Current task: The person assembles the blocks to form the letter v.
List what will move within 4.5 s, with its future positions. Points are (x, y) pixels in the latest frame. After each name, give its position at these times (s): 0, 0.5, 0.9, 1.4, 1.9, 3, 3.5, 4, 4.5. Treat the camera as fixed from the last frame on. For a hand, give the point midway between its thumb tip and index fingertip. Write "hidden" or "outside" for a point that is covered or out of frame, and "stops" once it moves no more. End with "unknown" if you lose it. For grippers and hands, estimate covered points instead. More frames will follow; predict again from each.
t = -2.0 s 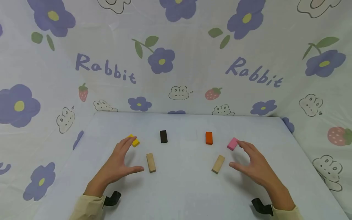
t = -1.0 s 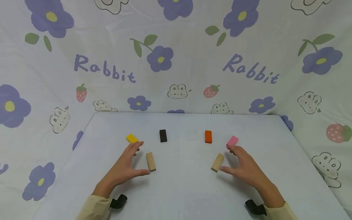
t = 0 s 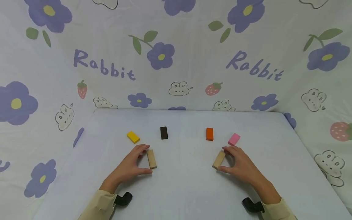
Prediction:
plain wooden block: (152, 159) (152, 159) (152, 159) (152, 160) (152, 160) (155, 162) (157, 162) (159, 162) (162, 163)
plain wooden block: (219, 159) (219, 159) (220, 160) (219, 160) (219, 159) (216, 161) (215, 161) (212, 161) (208, 162)
left hand: (157, 154) (157, 154) (158, 155) (158, 155) (158, 155) (161, 157) (163, 158) (165, 157) (167, 158)

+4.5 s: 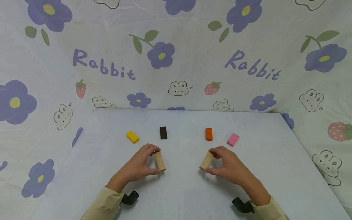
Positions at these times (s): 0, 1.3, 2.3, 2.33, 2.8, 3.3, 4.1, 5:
plain wooden block: (160, 161) (166, 165) (172, 167) (172, 167) (173, 168) (173, 168) (175, 170) (175, 170)
plain wooden block: (206, 161) (198, 165) (192, 168) (192, 168) (190, 169) stops
left hand: (165, 156) (171, 160) (176, 162) stops
right hand: (207, 156) (199, 160) (194, 163) (194, 163) (192, 165) stops

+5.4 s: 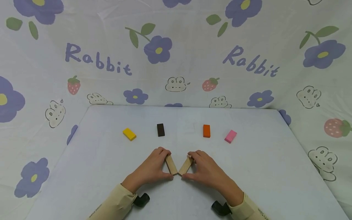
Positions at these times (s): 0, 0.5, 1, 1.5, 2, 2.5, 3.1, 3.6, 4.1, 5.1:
left hand: (176, 161) (178, 160) (182, 164) (187, 175) (188, 180) (187, 180) stops
right hand: (187, 161) (192, 159) (195, 156) (201, 153) (201, 153) (203, 151) (211, 140) (212, 134) (212, 130) (211, 127)

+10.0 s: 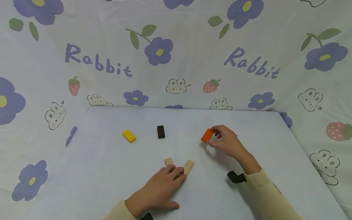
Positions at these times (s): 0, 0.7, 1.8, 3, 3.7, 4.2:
orange block: (207, 136) (207, 137) (206, 143) (204, 146) (201, 149) (199, 151)
right hand: (209, 134) (209, 136) (208, 141) (206, 144) (204, 146) (202, 148)

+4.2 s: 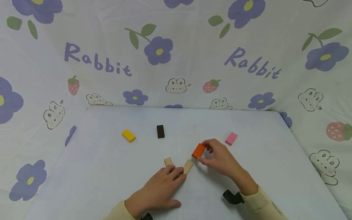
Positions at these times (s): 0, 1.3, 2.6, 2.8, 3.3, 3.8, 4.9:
right hand: (201, 148) (198, 152) (198, 152) (198, 152) (198, 152) (200, 148) (212, 134)

